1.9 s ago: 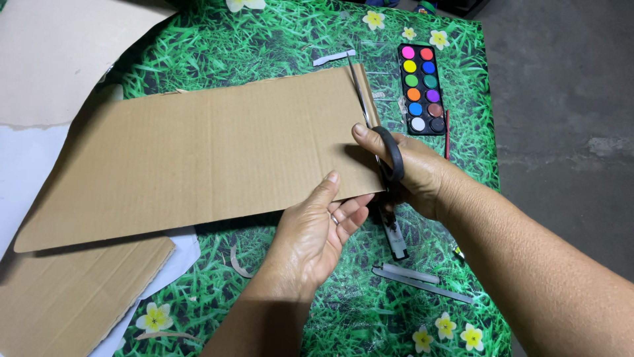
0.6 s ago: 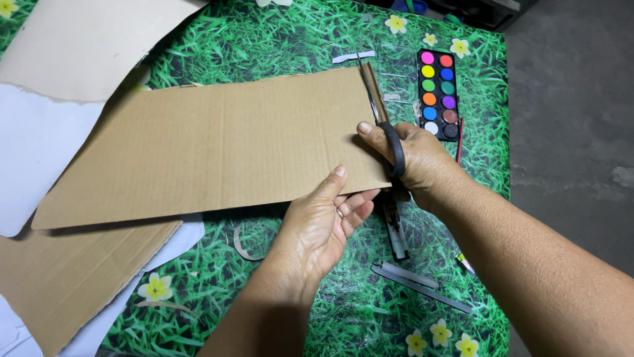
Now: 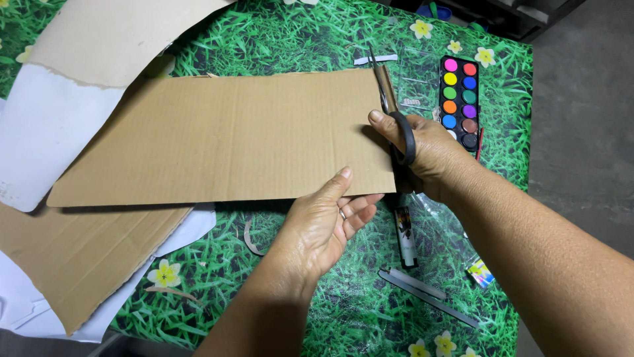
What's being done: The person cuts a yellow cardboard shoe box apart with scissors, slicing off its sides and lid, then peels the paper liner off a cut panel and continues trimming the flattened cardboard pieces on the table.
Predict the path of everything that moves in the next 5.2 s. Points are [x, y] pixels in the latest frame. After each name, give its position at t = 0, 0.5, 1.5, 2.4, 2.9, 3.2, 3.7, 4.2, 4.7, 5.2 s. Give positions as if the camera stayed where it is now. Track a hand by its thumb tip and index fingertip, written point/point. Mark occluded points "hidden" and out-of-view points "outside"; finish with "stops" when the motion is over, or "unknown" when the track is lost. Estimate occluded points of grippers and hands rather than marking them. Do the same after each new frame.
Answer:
large brown cardboard panel: [233, 139] [229, 131] [237, 118] [223, 105] [203, 105] [207, 110] stops
black-handled scissors: [389, 111] [401, 99] [421, 161] [433, 160] [385, 201] [366, 196] [353, 195] stops
narrow brown cardboard strip: [389, 91] [405, 80] [402, 152] [390, 149] [366, 157] stops
left hand: [346, 170]/[358, 174] [339, 154]/[352, 161] [337, 141]/[346, 146] [316, 121]/[340, 116] [299, 126]/[305, 132] [308, 133]/[311, 139] [309, 139]/[313, 147] stops
right hand: [374, 114]/[375, 132] [380, 101]/[382, 117] [440, 154]/[404, 186] [436, 158]/[409, 174] [367, 217]/[371, 216] [348, 216]/[356, 211] [331, 209]/[342, 211] [329, 208]/[338, 207] stops

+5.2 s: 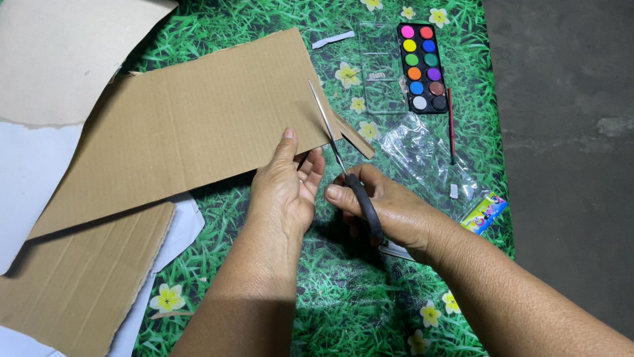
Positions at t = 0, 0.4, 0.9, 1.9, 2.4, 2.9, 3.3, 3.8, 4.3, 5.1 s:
black-handled scissors: [345, 174] [345, 173] [346, 172] [347, 173] [346, 170] [343, 170] [343, 169] [344, 169] [348, 154] [345, 140]
left hand: [290, 131]/[297, 140] [291, 131]/[298, 138] [290, 131]/[297, 139] [293, 135]/[300, 143] [294, 134]/[302, 142] [291, 133]/[300, 141] [291, 134]/[301, 143] [291, 132]/[299, 141] [295, 126]/[303, 136] [301, 134]/[312, 141]
right hand: [328, 189]/[336, 189] [327, 188]/[337, 191] [329, 189]/[338, 191] [330, 185]/[344, 196] [328, 185]/[340, 192] [325, 185]/[337, 191] [325, 181]/[337, 192] [326, 182]/[341, 194] [330, 164]/[343, 182] [325, 149]/[337, 176]

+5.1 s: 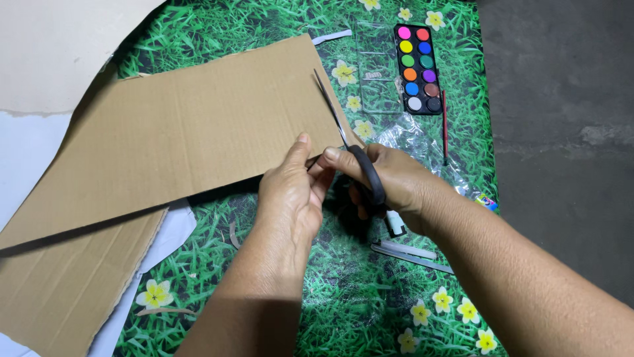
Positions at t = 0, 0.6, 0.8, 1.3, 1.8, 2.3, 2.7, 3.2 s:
large brown cardboard panel: [182, 133] [183, 136] [183, 135] [189, 123] [194, 124] [193, 129] [195, 131] [198, 132]
black-handled scissors: [348, 145] [345, 140] [345, 140] [354, 128] [354, 112] [351, 119] [351, 108] [349, 100]
left hand: [302, 137]/[312, 145] [304, 140]/[315, 144] [304, 140]/[315, 146] [308, 135]/[320, 144] [317, 136]/[326, 141] [317, 138]/[327, 145] [319, 143]/[330, 149] [319, 146]/[330, 151]
right hand: [329, 153]/[338, 180] [324, 150]/[345, 165] [323, 147]/[343, 166] [347, 113]/[337, 164] [328, 111]/[337, 137] [326, 120]/[338, 142] [327, 106]/[334, 129] [325, 100]/[331, 123]

